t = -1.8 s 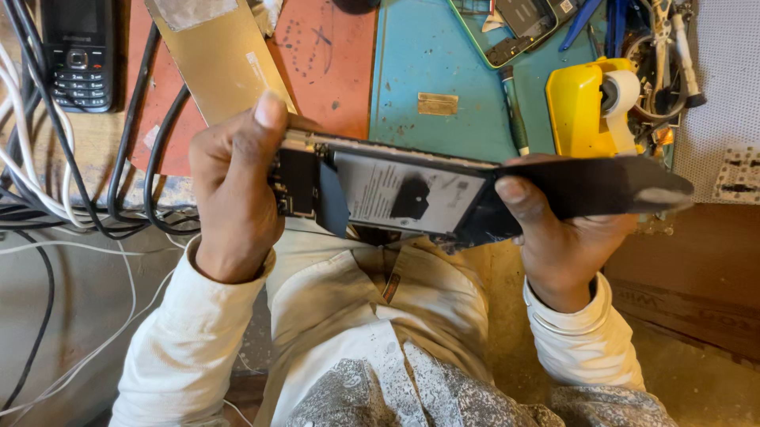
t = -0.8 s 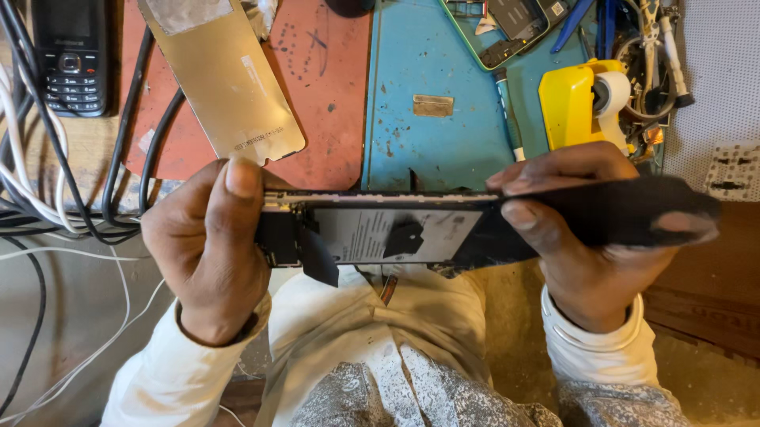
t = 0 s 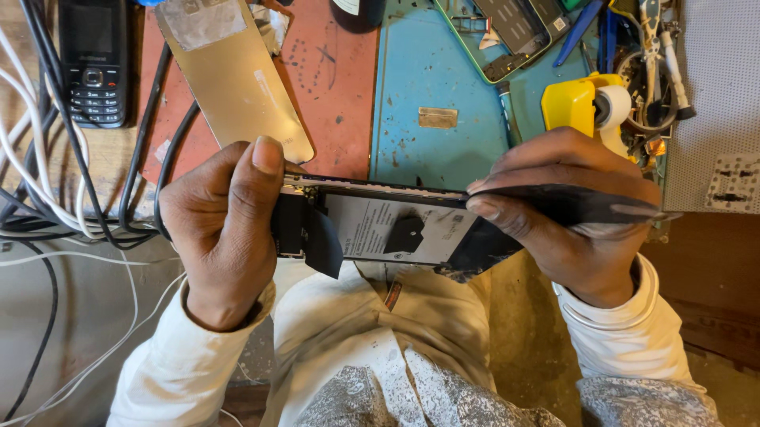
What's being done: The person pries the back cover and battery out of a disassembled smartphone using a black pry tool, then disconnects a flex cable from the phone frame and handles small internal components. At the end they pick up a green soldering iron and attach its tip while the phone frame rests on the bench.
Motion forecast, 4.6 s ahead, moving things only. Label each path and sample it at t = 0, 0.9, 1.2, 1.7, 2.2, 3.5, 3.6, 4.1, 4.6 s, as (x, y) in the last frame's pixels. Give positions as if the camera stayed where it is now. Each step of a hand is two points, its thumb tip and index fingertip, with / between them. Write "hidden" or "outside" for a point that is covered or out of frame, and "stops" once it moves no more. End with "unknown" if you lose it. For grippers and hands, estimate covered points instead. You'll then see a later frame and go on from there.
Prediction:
opened smartphone frame: (386, 222) (387, 124) (385, 118) (392, 150) (345, 124) (355, 145) (360, 148) (354, 138) (346, 113)
phone battery: (398, 230) (391, 120) (391, 113) (399, 146) (345, 118) (359, 136) (365, 140) (371, 131) (369, 103)
black plastic pry sheet: (552, 211) (352, 24) (402, 24) (419, 47) (301, 20) (329, 49) (338, 52) (423, 69) (422, 69)
blue-handled cutting pliers: (591, 28) (591, 28) (591, 28) (591, 28) (584, 22) (455, 192) (456, 188) (451, 203) (440, 172)
left hand: (258, 148)/(278, 212) (423, 173)/(308, 67) (409, 171)/(342, 47) (409, 209)/(351, 87) (397, 159)/(275, 70) (398, 178)/(295, 82) (395, 185)/(301, 81) (365, 189)/(344, 65) (358, 138)/(336, 46)
right hand: (483, 200)/(497, 178) (498, 120)/(506, 118) (456, 145)/(457, 172) (487, 171)/(469, 210) (600, 19)/(635, 10) (464, 192)/(449, 177) (462, 191)/(448, 179) (458, 188)/(443, 214) (439, 156)/(443, 204)

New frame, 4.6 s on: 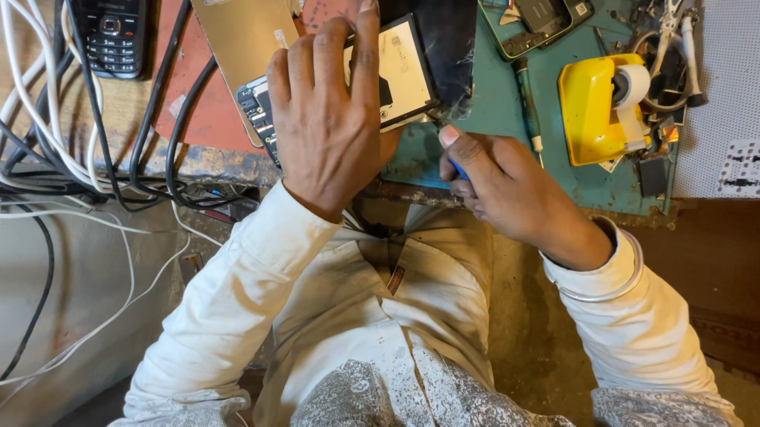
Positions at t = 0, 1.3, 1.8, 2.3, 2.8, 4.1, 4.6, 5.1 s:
opened smartphone frame: (362, 83) (308, 31) (391, 57) (457, 67) (470, 81) (506, 104) (509, 99) (502, 85)
phone battery: (386, 75) (315, 27) (392, 64) (459, 67) (470, 83) (508, 104) (513, 99) (505, 85)
black plastic pry sheet: (442, 42) (433, 79) (553, 131) (577, 114) (572, 111) (579, 140) (590, 114) (572, 127)
blue-handled cutting pliers: (452, 148) (532, 207) (482, 131) stops
left hand: (370, 113)/(359, 9) (349, 66)/outside (450, 89)/(328, 2) (466, 123)/outside (475, 150)/(435, 10) (486, 166)/(478, 39) (490, 163)/(486, 30) (486, 151)/(473, 15)
right hand: (453, 132)/(452, 184) (521, 207)/(512, 200) (622, 31)/(579, 21) (561, 125)/(586, 108) (565, 110)/(604, 92) (594, 94)/(619, 64) (601, 69)/(639, 53) (594, 73)/(619, 53)

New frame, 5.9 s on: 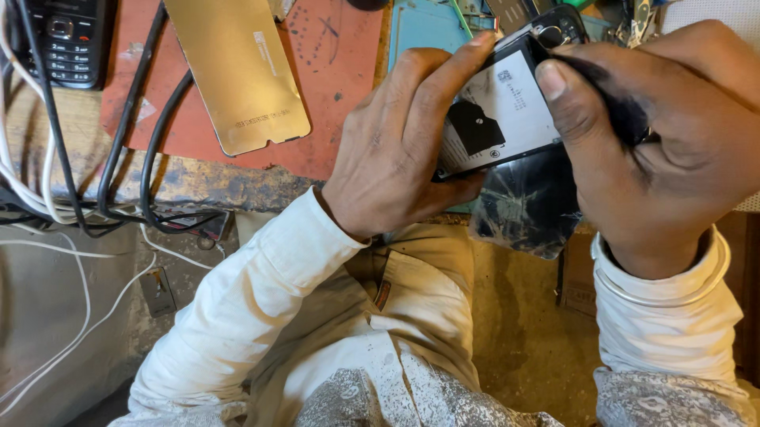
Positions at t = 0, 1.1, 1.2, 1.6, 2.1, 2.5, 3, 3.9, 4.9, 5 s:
opened smartphone frame: (496, 113) (504, 108) (504, 106) (505, 108) (518, 127) (453, 74) (417, 110) (413, 102) (413, 88) (409, 90)
phone battery: (499, 113) (507, 108) (508, 106) (508, 107) (523, 127) (453, 74) (417, 113) (400, 129) (410, 94) (407, 98)
black plastic pry sheet: (552, 172) (557, 159) (559, 157) (577, 138) (603, 122) (574, 49) (513, 86) (490, 114) (519, 86) (516, 87)
left hand: (474, 178)/(470, 48) (476, 176)/(479, 47) (476, 176)/(475, 44) (476, 184)/(480, 35) (471, 165)/(499, 50) (486, 140)/(401, 8) (377, 51)/(347, 19) (333, 90)/(315, 82) (342, 66)/(320, 43) (340, 74)/(318, 65)
right hand: (562, 95)/(577, 59) (573, 79)/(589, 49) (570, 79)/(584, 45) (565, 72)/(586, 47) (549, 91)/(575, 53) (576, 103)/(626, 57) (539, 130)/(588, 107) (518, 132)/(536, 111) (485, 112)/(507, 104) (486, 112)/(509, 104)

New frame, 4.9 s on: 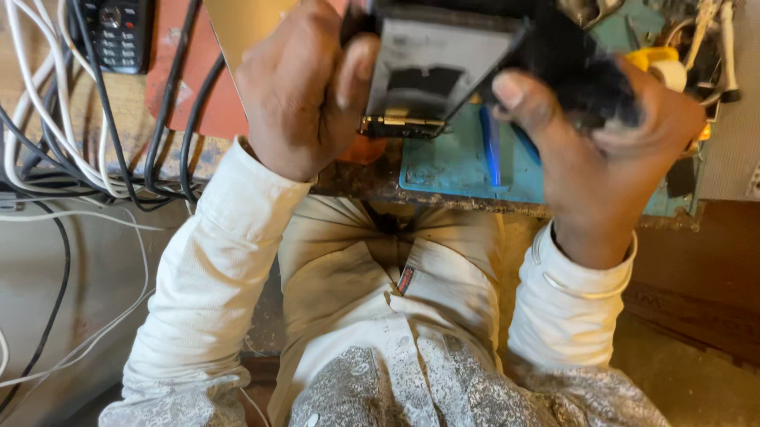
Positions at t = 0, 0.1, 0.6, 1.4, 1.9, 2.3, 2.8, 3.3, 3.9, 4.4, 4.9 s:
opened smartphone frame: (437, 65) (433, 67) (413, 67) (414, 66) (407, 67) (385, 48) (443, 87) (438, 60) (456, 45) (446, 56) (459, 57)
phone battery: (433, 71) (431, 75) (413, 73) (414, 66) (407, 67) (384, 52) (429, 113) (429, 70) (448, 57) (435, 74) (448, 82)
black plastic pry sheet: (552, 59) (548, 61) (513, 26) (534, 54) (528, 62) (483, 53) (518, 123) (524, 107) (541, 99) (531, 105) (530, 119)
left hand: (364, 44)/(342, 21) (362, 52)/(340, 43) (358, 75)/(343, 60) (346, 81)/(334, 66) (344, 83)/(333, 77) (329, 74)/(327, 80) (360, 115)/(336, 123) (358, 68)/(336, 68) (405, 108)/(357, 54) (353, 68)/(318, 31) outside
right hand: (515, 89)/(540, 80) (515, 89)/(542, 80) (514, 95)/(537, 85) (495, 75)/(509, 68) (483, 86)/(499, 91) (474, 99)/(491, 110) (487, 126)/(485, 115) (481, 121)/(513, 149) (501, 105)/(512, 120) (492, 115)/(519, 126) (492, 128)/(506, 135)

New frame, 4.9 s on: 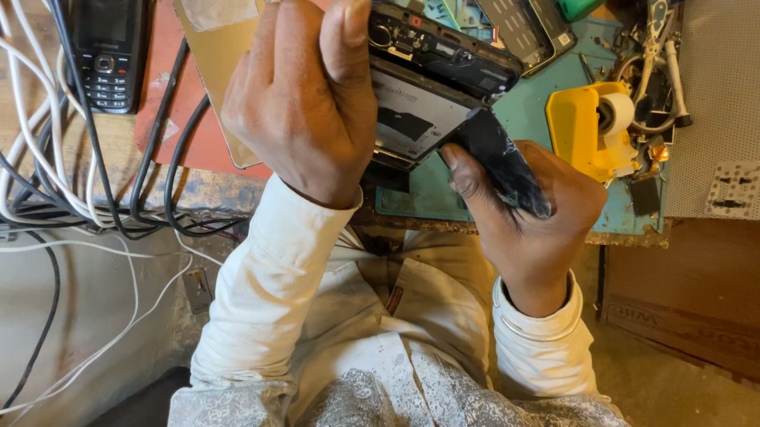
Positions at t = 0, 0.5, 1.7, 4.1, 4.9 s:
opened smartphone frame: (422, 95) (393, 76) (395, 88) hidden hidden
phone battery: (413, 116) (389, 94) (390, 106) (431, 172) (461, 187)
black plastic pry sheet: (493, 148) (486, 124) (475, 139) hidden hidden
left hand: (344, 19)/(327, 33) outside/(305, 8) (294, 13)/(311, 33) unknown
right hand: (459, 157)/(473, 162) (444, 138)/(472, 156) (441, 134)/(451, 137) (445, 183)/(458, 181) (463, 220)/(465, 232)

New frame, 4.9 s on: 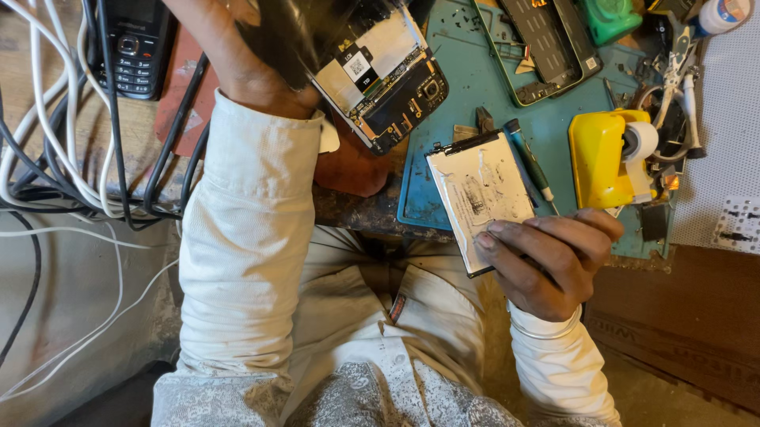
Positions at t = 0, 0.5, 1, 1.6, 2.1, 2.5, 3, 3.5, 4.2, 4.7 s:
opened smartphone frame: hidden hidden (389, 93) (348, 37) (368, 70) (386, 101) (471, 161) (431, 167) (422, 146) (419, 147)
phone battery: (483, 202) (455, 176) (446, 188) (446, 188) (446, 188) (446, 188) hidden hidden hidden hidden
black plastic pry sheet: hidden hidden (427, 36) (430, 260) (686, 86) stops
right hand: (479, 234)/(482, 246) (452, 205)/(457, 204) (556, 107)/(555, 42) (557, 312)/(582, 286) (640, 174)/(740, 159) (504, 126)/(552, 67) (570, 82)/(591, 41) (529, 95)/(583, 45) (453, 114)/(466, 92) (450, 135)/(464, 121)

